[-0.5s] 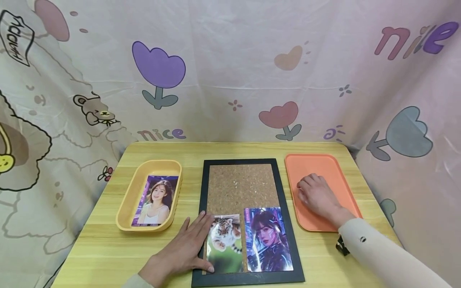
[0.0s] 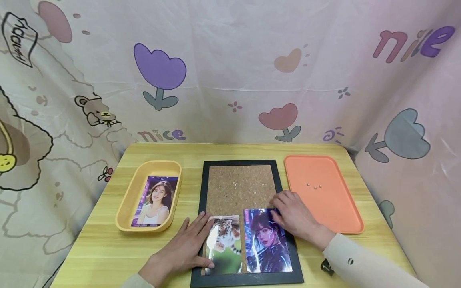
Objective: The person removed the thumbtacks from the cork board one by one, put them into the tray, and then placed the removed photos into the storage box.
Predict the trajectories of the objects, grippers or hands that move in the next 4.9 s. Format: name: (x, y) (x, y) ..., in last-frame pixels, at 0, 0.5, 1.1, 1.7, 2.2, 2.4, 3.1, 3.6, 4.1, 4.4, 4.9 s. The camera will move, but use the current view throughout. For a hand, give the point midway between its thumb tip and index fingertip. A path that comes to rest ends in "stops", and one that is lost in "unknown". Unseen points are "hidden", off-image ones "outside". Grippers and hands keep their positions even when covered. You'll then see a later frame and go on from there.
tiger photo: (223, 245) (223, 245) (223, 245) (223, 245) (224, 244) (224, 244) (223, 244) (219, 239) (219, 229) (218, 225) (192, 214)
left hand: (210, 243) (204, 214) (197, 204) (195, 206) (201, 210) (206, 223) (209, 231) (206, 227) (203, 219) (199, 215) (174, 203)
right hand: (267, 210) (246, 229) (230, 246) (228, 250) (228, 249) (228, 249) (228, 248) (228, 248) (236, 245) (246, 240) (254, 239)

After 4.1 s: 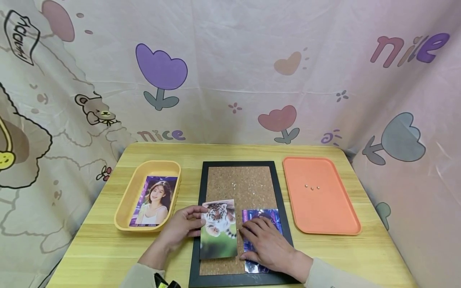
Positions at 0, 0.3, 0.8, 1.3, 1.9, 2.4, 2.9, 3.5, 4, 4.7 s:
tiger photo: (218, 230) (217, 225) (191, 214) (158, 202) (139, 201) (136, 197) (141, 197) (148, 197) (154, 201) (154, 202)
left hand: (202, 219) (198, 214) (174, 202) (138, 192) (120, 190) (119, 186) (126, 185) (135, 186) (142, 190) (139, 190)
right hand: (235, 245) (244, 241) (253, 239) (262, 237) (269, 235) stops

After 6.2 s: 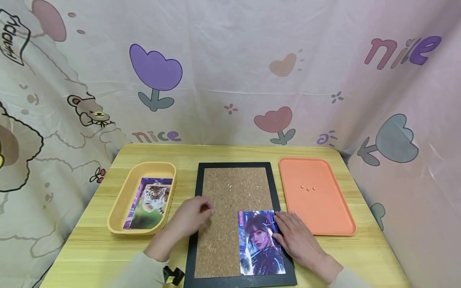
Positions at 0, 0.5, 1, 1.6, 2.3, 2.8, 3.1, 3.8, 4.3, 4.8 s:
left hand: (208, 214) (237, 230) (241, 241) unknown
right hand: (270, 228) (271, 228) (270, 228) (264, 210) (251, 213) stops

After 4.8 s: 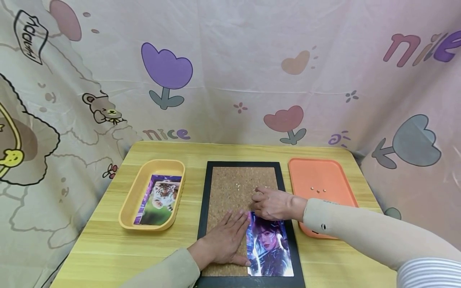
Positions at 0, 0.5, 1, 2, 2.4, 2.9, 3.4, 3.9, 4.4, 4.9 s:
right hand: (256, 215) (255, 218) (255, 216) (258, 217) (258, 217) (258, 216) (258, 213) (262, 206) (287, 188) (309, 184)

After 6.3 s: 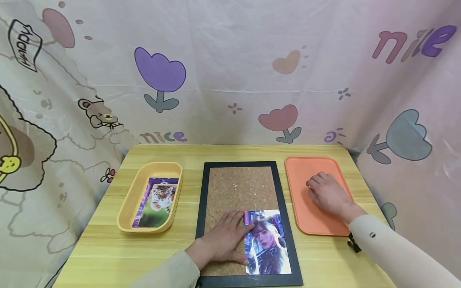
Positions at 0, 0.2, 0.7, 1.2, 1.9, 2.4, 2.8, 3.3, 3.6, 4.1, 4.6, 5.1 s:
purple cyberpunk woman photo: (267, 242) (267, 242) (267, 242) (267, 242) (266, 241) (264, 239) (261, 235) (260, 234) (255, 227) (245, 219) (209, 215) (158, 196)
left hand: (249, 245) (249, 246) (238, 221) (233, 204) (232, 202) (240, 213) (241, 219) (242, 217) (236, 213) (225, 205) (190, 197) (140, 181)
right hand: (306, 189) (299, 198) (277, 226) (274, 238) (273, 240) (273, 240) (271, 242) stops

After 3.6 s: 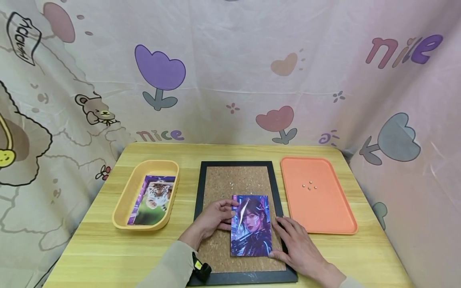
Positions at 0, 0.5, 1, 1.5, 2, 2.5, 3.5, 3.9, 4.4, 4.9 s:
purple cyberpunk woman photo: (251, 225) (241, 217) (206, 212) (155, 193) (142, 194) (144, 195) (148, 197) stops
left hand: (232, 211) (222, 203) (188, 194) (137, 178) (125, 179) (128, 181) (131, 185) (134, 185) (135, 185) (129, 186)

